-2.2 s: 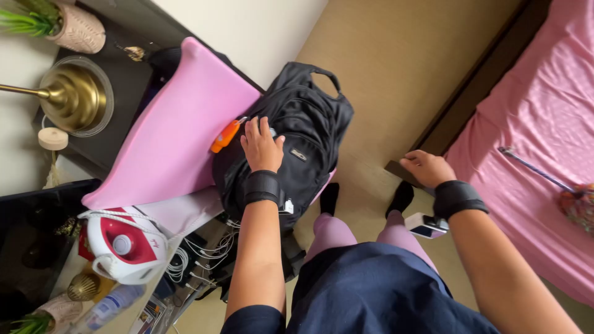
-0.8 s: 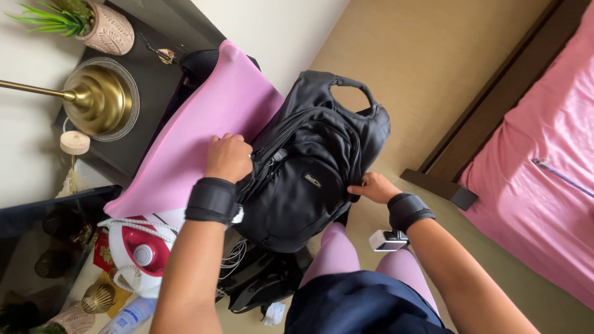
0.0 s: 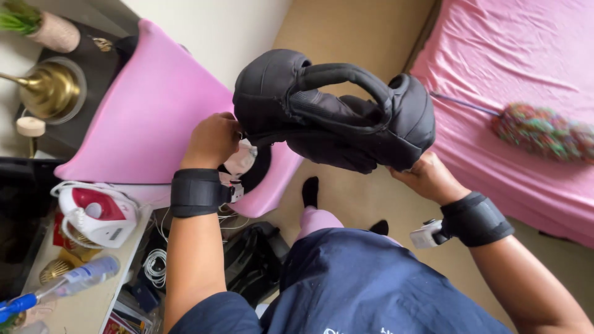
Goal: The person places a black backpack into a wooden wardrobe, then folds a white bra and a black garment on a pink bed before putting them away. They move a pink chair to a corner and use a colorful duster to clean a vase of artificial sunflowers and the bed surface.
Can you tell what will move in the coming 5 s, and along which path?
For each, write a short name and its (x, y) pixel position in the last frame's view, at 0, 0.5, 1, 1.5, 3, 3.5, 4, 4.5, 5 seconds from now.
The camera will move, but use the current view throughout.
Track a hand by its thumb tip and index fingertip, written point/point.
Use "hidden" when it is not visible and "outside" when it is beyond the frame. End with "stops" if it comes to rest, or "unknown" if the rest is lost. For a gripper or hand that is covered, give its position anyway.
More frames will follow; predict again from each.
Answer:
black backpack with orange tag: (334, 113) (419, 203) (490, 249) outside outside outside outside outside outside
left hand: (236, 137)/(240, 137) (334, 175)/(336, 172) (418, 204)/(447, 179) (579, 300)/(583, 292) outside outside outside outside outside
right hand: (391, 170)/(392, 165) (461, 262)/(466, 259) (525, 326)/(524, 309) outside outside outside outside outside outside

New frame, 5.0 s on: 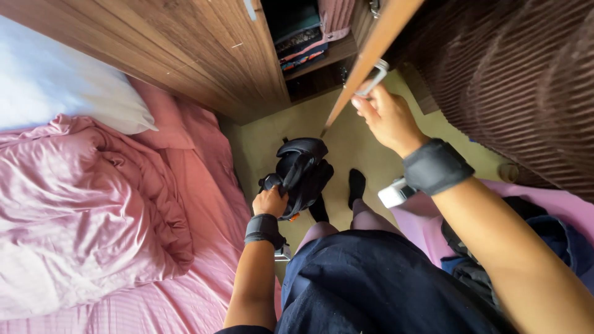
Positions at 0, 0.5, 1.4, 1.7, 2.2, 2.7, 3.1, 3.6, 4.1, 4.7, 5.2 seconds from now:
black backpack with orange tag: (299, 176) (291, 183) (449, 60) (469, 12) outside outside outside outside outside outside outside
wooden wardrobe door with metal handle: (371, 56) (336, 26) outside stops
left hand: (287, 194)/(278, 189) (283, 204)/(274, 203) (423, 92)/(407, 81) outside outside (491, 27)/outside (505, 10)/outside (484, 1)/outside outside outside (434, 40)/(398, 23)
right hand: (356, 103)/(363, 90) (303, 52)/(307, 40) (497, 21)/outside (479, 42)/(479, 16) (461, 26)/(448, 16) outside outside (475, 7)/outside (441, 64)/(436, 60) outside outside

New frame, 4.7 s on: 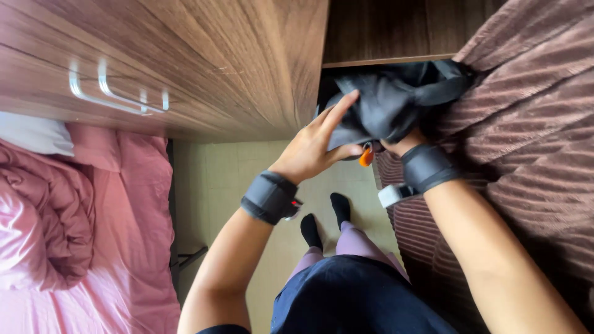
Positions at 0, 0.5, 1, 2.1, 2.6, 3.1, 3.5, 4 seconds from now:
black backpack with orange tag: (390, 104) (383, 107) (380, 109) (369, 95) (376, 96) (380, 99) (378, 103) (377, 94)
left hand: (361, 150)/(349, 92) (351, 159)/(325, 130) (341, 152)/(326, 128) (329, 156)/(331, 127) (359, 147)/(365, 112) (363, 120)/(365, 85) (362, 107)/(361, 74) (338, 146)/(348, 105)
right hand: (372, 113)/(370, 90) (383, 112)/(385, 100) (375, 130)/(383, 134) (366, 87)/(371, 101) (403, 115)/(440, 88) (409, 86)/(432, 55) (405, 81)/(416, 68) (382, 139)/(395, 124)

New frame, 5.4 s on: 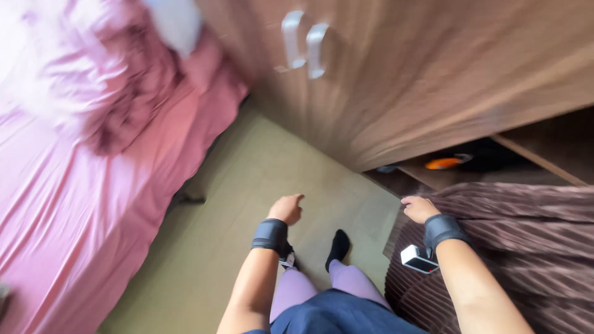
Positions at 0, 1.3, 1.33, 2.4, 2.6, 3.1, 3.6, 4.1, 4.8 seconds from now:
pink bed sheet: (93, 209) (93, 209) (93, 209) (107, 227) (101, 221) (105, 208) stops
left hand: (299, 209)/(303, 196) (80, 322)/(85, 321) (78, 318)/(82, 318) (76, 291)/(80, 290) (58, 304)/(65, 301) (51, 307)/(61, 304) outside outside outside
right hand: (407, 209)/(403, 198) (193, 181)/(201, 175) (190, 180)/(198, 175) (149, 228)/(159, 223) (143, 228)/(153, 222) (176, 220)/(185, 214) (149, 236)/(151, 230) (98, 272)/(107, 263) outside

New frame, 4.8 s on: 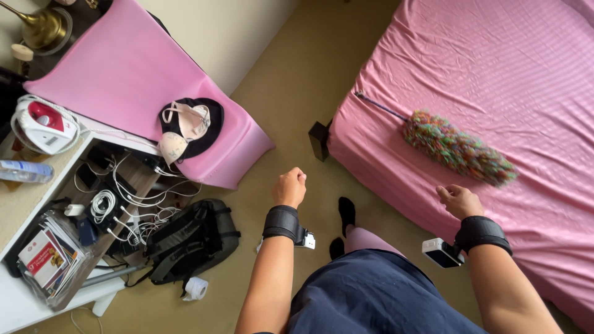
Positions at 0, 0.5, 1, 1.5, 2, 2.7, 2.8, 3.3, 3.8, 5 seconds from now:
white floral bra: (183, 130) (183, 130) (183, 130) (181, 130) (176, 91) (204, 95) (207, 93) (236, 112) (267, 134) (552, 271)
left hand: (303, 176)/(301, 178) (244, 132)/(243, 135) (209, 124)/(197, 110) (200, 116)/(202, 113) (169, 80)/(169, 70) (172, 70)/(172, 55) (172, 74)/(173, 65) (202, 104)/(209, 97) (255, 154)/(274, 123) (525, 254)/(539, 259)
right hand: (437, 188)/(441, 195) (370, 121)/(377, 123) (280, 121)/(288, 123) (252, 141)/(260, 144) (204, 115)/(224, 100) (229, 108)/(233, 107) (237, 110)/(242, 107) (256, 115)/(259, 102) (283, 142)/(284, 114) (535, 306)/(532, 303)

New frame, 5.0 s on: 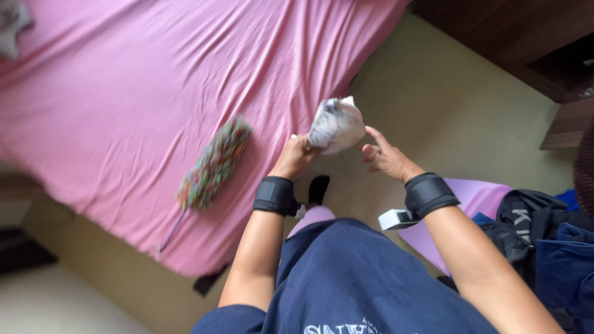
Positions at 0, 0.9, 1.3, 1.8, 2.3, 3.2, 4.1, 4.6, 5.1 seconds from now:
white floral bra: (336, 126) outside outside outside outside outside hidden hidden hidden
left hand: (322, 148)/(326, 138) (559, 36)/(570, 22) (583, 12)/(590, 8) outside outside outside outside (501, 37)/(498, 12) (379, 180)/(371, 177)
right hand: (366, 149)/(367, 130) outside outside outside outside outside outside outside (395, 79)/(382, 77)

